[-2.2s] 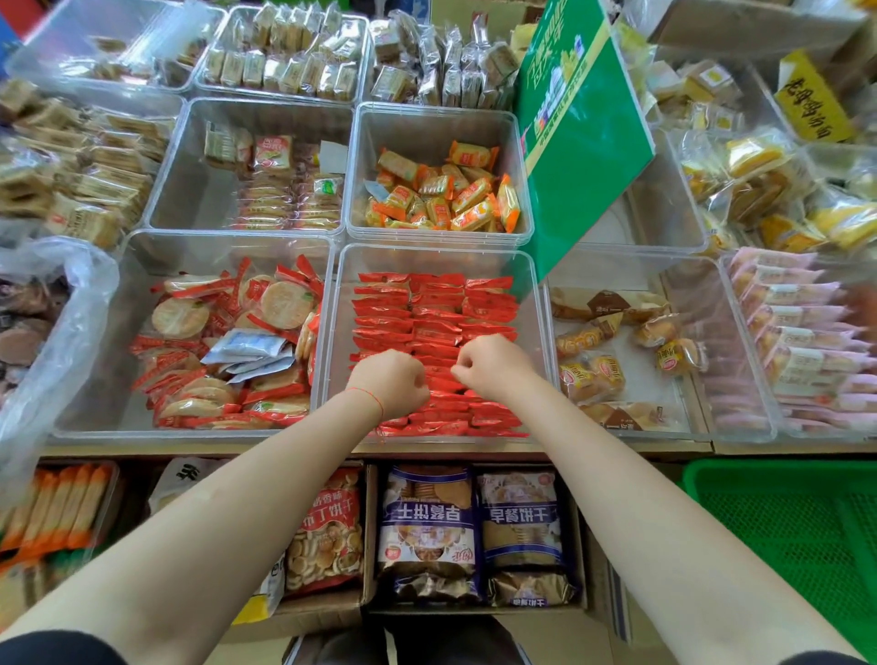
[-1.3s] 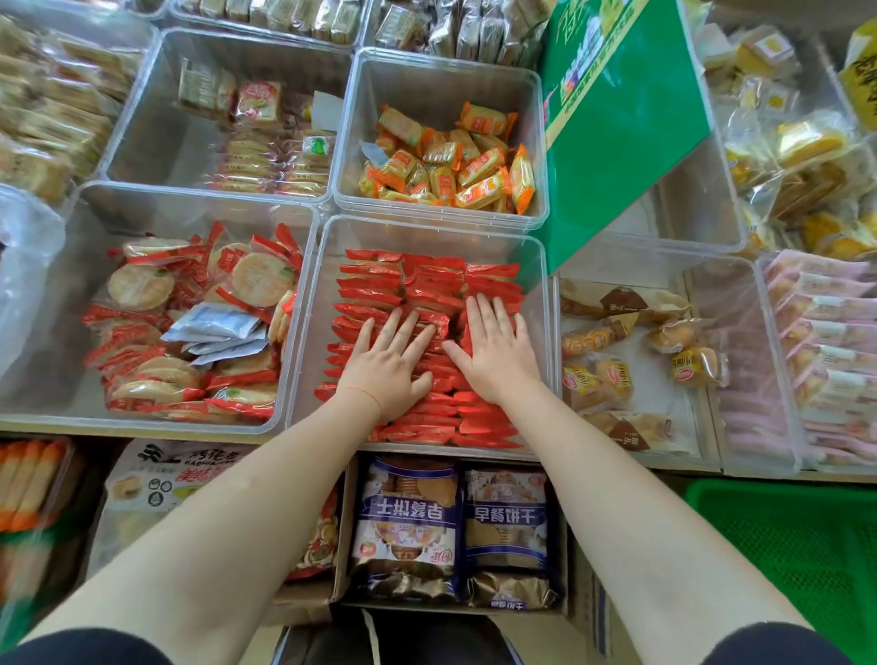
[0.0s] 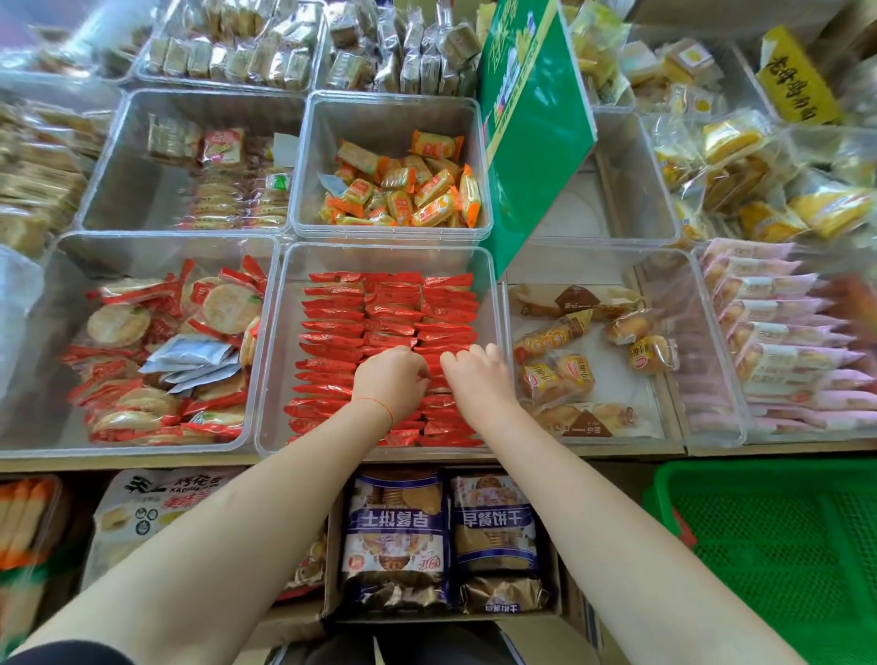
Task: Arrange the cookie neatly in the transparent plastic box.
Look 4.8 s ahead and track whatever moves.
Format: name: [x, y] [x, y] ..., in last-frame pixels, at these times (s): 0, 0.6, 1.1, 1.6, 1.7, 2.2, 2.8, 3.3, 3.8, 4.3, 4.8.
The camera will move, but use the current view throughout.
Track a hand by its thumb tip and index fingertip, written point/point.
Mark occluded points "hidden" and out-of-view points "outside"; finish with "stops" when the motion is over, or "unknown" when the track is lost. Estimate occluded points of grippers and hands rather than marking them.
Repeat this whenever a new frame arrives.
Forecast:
left hand: [426, 370]/[427, 371] [419, 388]/[419, 385] [425, 393]/[422, 396] [414, 408]/[415, 409] [416, 409]/[415, 410] [408, 391]/[410, 387] [407, 329]/[399, 294] [411, 325]/[413, 288] [407, 310]/[409, 278] [394, 317]/[388, 282] [379, 328]/[367, 293]
right hand: [466, 373]/[450, 369] [455, 377]/[444, 375] [469, 379]/[458, 388] [459, 421]/[454, 418] [460, 422]/[455, 416] [457, 371]/[453, 381] [435, 302]/[437, 300] [457, 275]/[450, 277] [446, 280]/[445, 278] [420, 300]/[437, 274] [410, 339]/[434, 307]

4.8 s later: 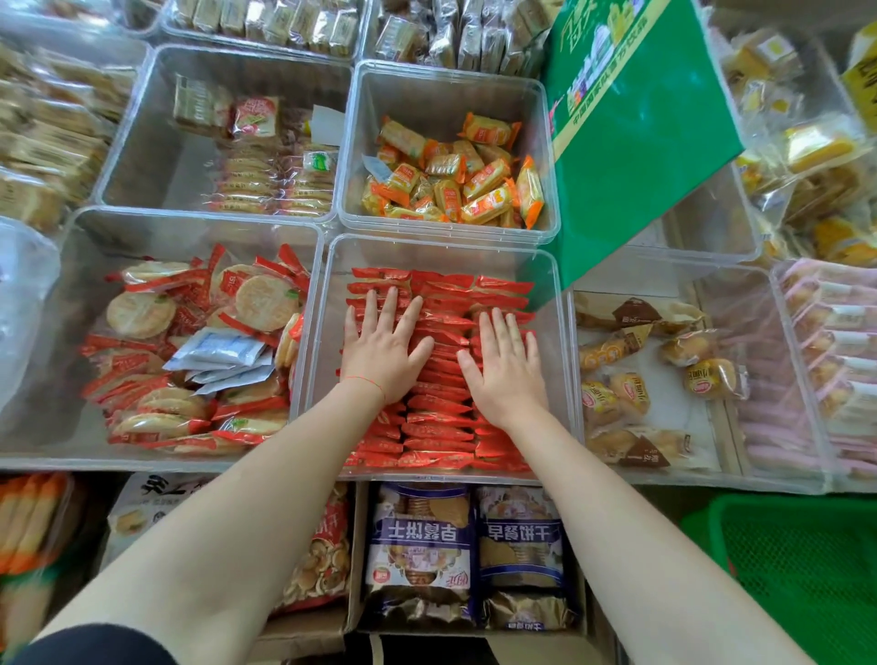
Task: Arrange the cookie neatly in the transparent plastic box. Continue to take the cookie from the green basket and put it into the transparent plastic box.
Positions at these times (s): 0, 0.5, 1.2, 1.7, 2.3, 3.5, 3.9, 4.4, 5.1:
left hand: [430, 336]/[415, 294] [464, 455]/[462, 448] [452, 420]/[432, 454] [372, 379]/[375, 321] [365, 362]/[363, 348] [364, 362]/[357, 319] [363, 362]/[351, 318] stops
right hand: [463, 350]/[488, 314] [512, 457]/[508, 452] [482, 405]/[493, 434] [443, 396]/[447, 347] [431, 349]/[433, 347] [405, 310]/[407, 302] [402, 326]/[404, 317] [374, 306]/[385, 275] [399, 341]/[419, 319]

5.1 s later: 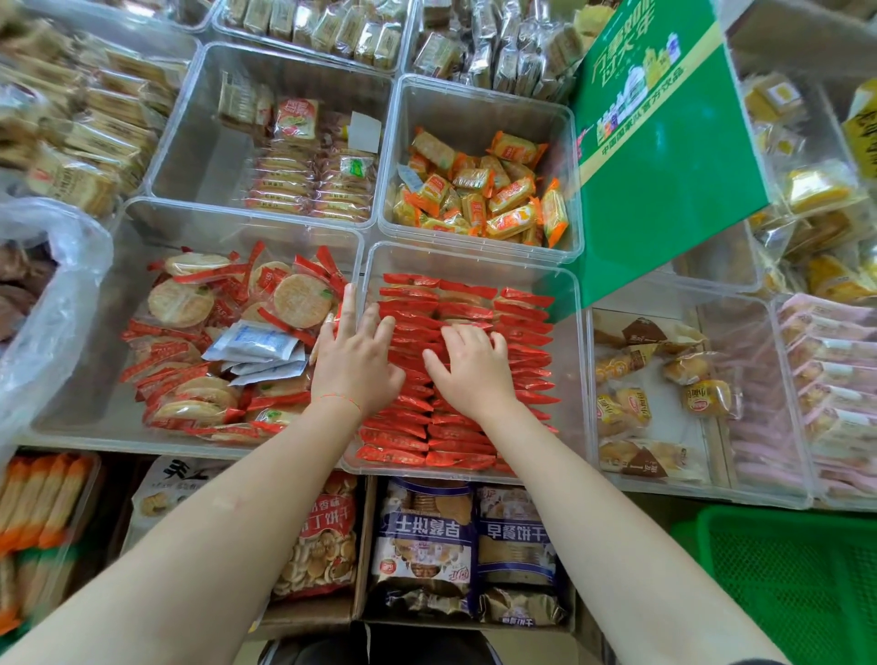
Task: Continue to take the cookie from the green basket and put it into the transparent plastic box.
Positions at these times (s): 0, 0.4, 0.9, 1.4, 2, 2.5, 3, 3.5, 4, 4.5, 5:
left hand: [396, 362]/[385, 317] [395, 362]/[385, 313] [394, 363]/[384, 311] [391, 345]/[385, 295] [389, 347]/[384, 309] [391, 349]/[382, 312] [393, 349]/[383, 313] [395, 353]/[381, 317] [476, 428]/[464, 411] [514, 433]/[512, 421] [522, 452]/[516, 436]
right hand: [429, 346]/[446, 326] [472, 342]/[477, 349] [487, 359]/[513, 327] [414, 345]/[417, 314] [396, 327]/[405, 335] [471, 296]/[468, 289] [470, 300]/[454, 295] [453, 333]/[444, 329] [525, 428]/[514, 424] [551, 420]/[536, 423] [550, 430]/[543, 435]

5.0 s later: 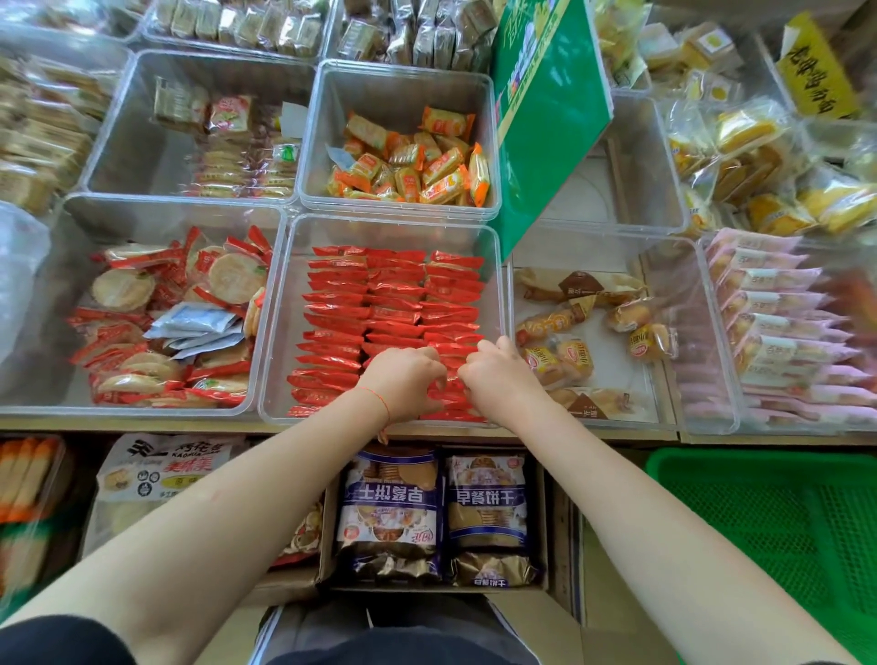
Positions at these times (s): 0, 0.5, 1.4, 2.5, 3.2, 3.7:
left hand: [446, 399]/[443, 386] [435, 387]/[429, 391] [398, 323]/[390, 287] [431, 274]/[440, 288] [409, 317]/[410, 288] [385, 308]/[373, 271]
right hand: [473, 376]/[469, 383] [468, 384]/[474, 389] [419, 316]/[424, 284] [478, 312]/[487, 267] [417, 323]/[430, 300] [413, 313]/[423, 277]

